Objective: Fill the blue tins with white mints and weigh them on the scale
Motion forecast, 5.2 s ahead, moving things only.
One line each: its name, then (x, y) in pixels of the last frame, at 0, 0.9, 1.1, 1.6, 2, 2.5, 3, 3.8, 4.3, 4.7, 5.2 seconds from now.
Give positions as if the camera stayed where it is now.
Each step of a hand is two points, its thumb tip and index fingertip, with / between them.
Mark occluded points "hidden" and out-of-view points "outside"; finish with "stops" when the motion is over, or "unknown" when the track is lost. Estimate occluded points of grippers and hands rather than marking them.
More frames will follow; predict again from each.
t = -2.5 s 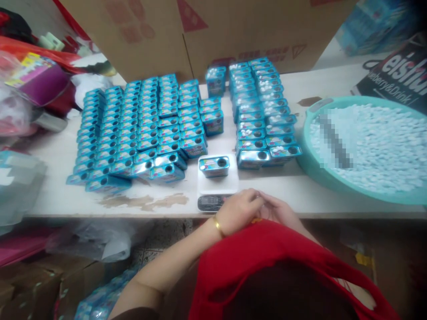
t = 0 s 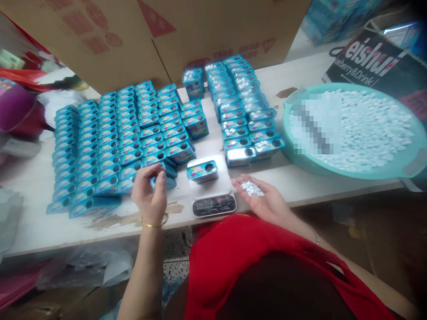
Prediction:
blue mint tin: (202, 172) (202, 172) (204, 170) (212, 174) (202, 171) (202, 171) (202, 171) (202, 171) (204, 169) (176, 71) (190, 83)
handful of white mints: (252, 188) (247, 190) (242, 191) (234, 191) (242, 189) (248, 188) (248, 189) (238, 191) (240, 188) (246, 183) (260, 175)
left hand: (164, 175)/(160, 166) (200, 178)/(199, 164) (206, 182)/(198, 162) (211, 189)/(216, 179) (205, 179)/(198, 164) (175, 174)/(173, 164) (189, 177)/(185, 164) (230, 191)/(232, 190) (210, 176)/(207, 160) (182, 86)/(178, 70) (189, 84)/(188, 82)
right hand: (250, 180)/(246, 176) (245, 180)/(240, 178) (239, 181)/(234, 179) (231, 179)/(223, 176) (240, 181)/(234, 178) (246, 180)/(241, 177) (245, 180)/(240, 178) (234, 180)/(226, 176) (238, 178)/(231, 176) (244, 171)/(238, 171) (257, 166)/(253, 165)

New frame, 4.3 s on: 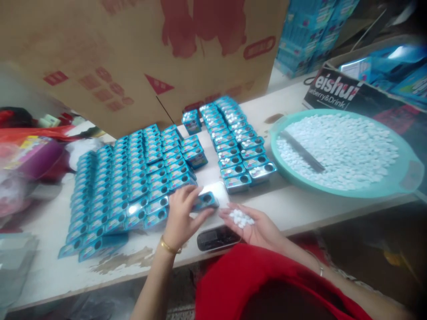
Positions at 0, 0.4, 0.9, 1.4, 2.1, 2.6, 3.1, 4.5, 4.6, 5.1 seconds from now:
blue mint tin: (204, 202) (175, 125) (188, 125) (188, 138) stops
blue mint tin: (192, 123) (192, 123) (192, 123) (190, 117) (210, 197) (205, 203) stops
handful of white mints: (241, 218) (246, 213) (259, 203) (260, 213) (262, 228) (274, 237) hidden (245, 224) (255, 221) (265, 218)
left hand: (210, 209)/(206, 194) (180, 134)/(176, 122) (187, 125)/(187, 123) (188, 115)/(187, 116) (221, 208)/(220, 195) (265, 239)/(269, 235) (260, 234)/(262, 230) (192, 205)/(195, 205) (179, 202)/(180, 203) (192, 204)/(189, 196)
right hand: (237, 208)/(230, 206) (242, 201)/(236, 201) (254, 194)/(251, 192) unknown

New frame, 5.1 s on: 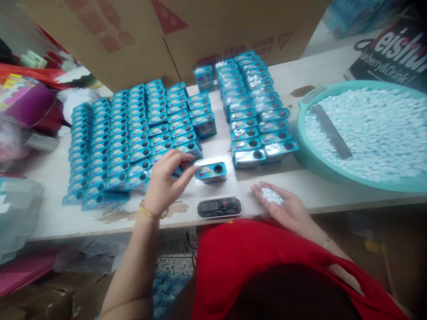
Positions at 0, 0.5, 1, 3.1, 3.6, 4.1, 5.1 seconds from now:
blue mint tin: (211, 172) (219, 170) (211, 172) (197, 96) stops
blue mint tin: (204, 76) (204, 76) (204, 76) (204, 76) (200, 147) (210, 173) (211, 172)
handful of white mints: (271, 196) (246, 192) (241, 191) hidden (265, 196) (264, 211) (263, 212)
left hand: (199, 169)/(196, 161) (221, 183)/(225, 173) (216, 183)/(221, 174) (200, 71)/(197, 63) (196, 151)/(194, 139) (222, 188)/(219, 167) (253, 212)/(257, 211)
right hand: (269, 189)/(264, 182) (244, 180)/(235, 177) (236, 180)/(228, 176) (260, 146)/(252, 139) (259, 187)/(253, 185) (258, 202)/(249, 197) (252, 199)/(247, 197)

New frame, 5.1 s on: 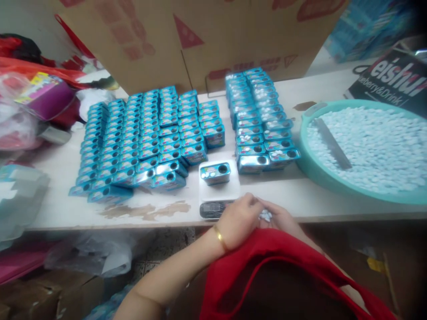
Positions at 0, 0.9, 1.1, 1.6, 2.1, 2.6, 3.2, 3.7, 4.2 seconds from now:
blue mint tin: (216, 173) (216, 173) (216, 173) (216, 173) (216, 173) (216, 173) (221, 169) (208, 137) (204, 90)
handful of white mints: (266, 215) (253, 199) (266, 208) (256, 202) (262, 210) (262, 209) (258, 208) (262, 203) (281, 195)
left hand: (256, 214)/(259, 214) (225, 167)/(230, 164) (261, 201)/(267, 199) (281, 223)/(279, 227) (216, 197)/(216, 181) (205, 176)/(206, 176) (235, 179)/(236, 180) (209, 142)/(211, 128) (207, 92)/(206, 85)
right hand: (255, 202)/(251, 199) (250, 189)/(243, 187) (254, 194)/(248, 190) (259, 200)/(254, 198) (257, 200)/(250, 196) (256, 199)/(249, 196) (252, 196)/(243, 194) (255, 189)/(248, 191) (275, 182)/(271, 183)

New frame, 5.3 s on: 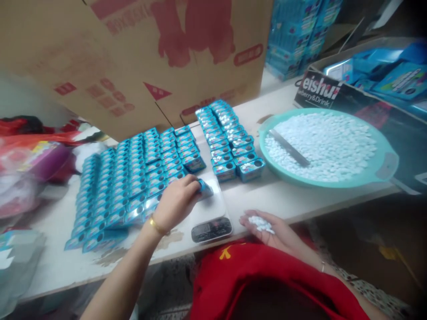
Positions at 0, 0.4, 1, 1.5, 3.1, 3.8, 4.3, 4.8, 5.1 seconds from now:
blue mint tin: (201, 189) (195, 194) (198, 196) (198, 196) (180, 127) stops
blue mint tin: (225, 171) (225, 171) (225, 171) (225, 171) (225, 171) (223, 169) (201, 197) (196, 197) (196, 197)
handful of white mints: (261, 224) (255, 225) (259, 231) (253, 228) (249, 202) (260, 221) (258, 229) (260, 233) (255, 232)
left hand: (203, 193)/(198, 194) (222, 214)/(223, 205) (256, 233)/(254, 230) (248, 228)/(249, 228) (182, 120)/(182, 121) (224, 175)/(219, 177) (204, 200)/(201, 197) (255, 235)/(255, 231) (250, 231)/(250, 229)
right hand: (253, 215)/(250, 213) (249, 214)/(241, 213) (246, 216)/(239, 215) (241, 215)/(238, 215) (243, 191)/(241, 193) (253, 209)/(248, 210) (252, 217)/(245, 217) (247, 218)/(241, 217) (244, 218)/(243, 217)

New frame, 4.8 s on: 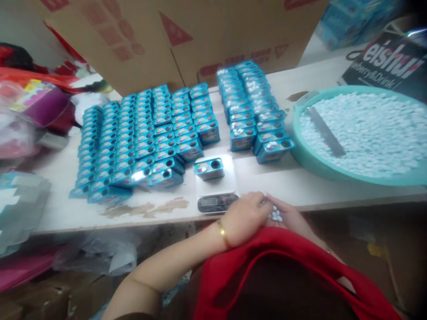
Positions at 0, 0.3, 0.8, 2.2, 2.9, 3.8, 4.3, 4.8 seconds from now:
handful of white mints: (276, 214) (271, 212) (256, 199) (260, 202) (242, 197) (240, 187) (264, 194) (264, 196)
left hand: (269, 215)/(268, 212) (264, 211)/(263, 208) (239, 186)/(242, 186) (201, 173)/(201, 170) (237, 189)/(239, 186) (216, 166)/(218, 163) (193, 163)/(193, 158) (196, 171)/(199, 164)
right hand: (262, 197)/(257, 196) (259, 197)/(260, 196) (251, 188)/(245, 185) (255, 186)/(246, 193) (239, 176)/(239, 203) (241, 169)/(227, 176) (261, 182)/(254, 185) (260, 182)/(255, 187)

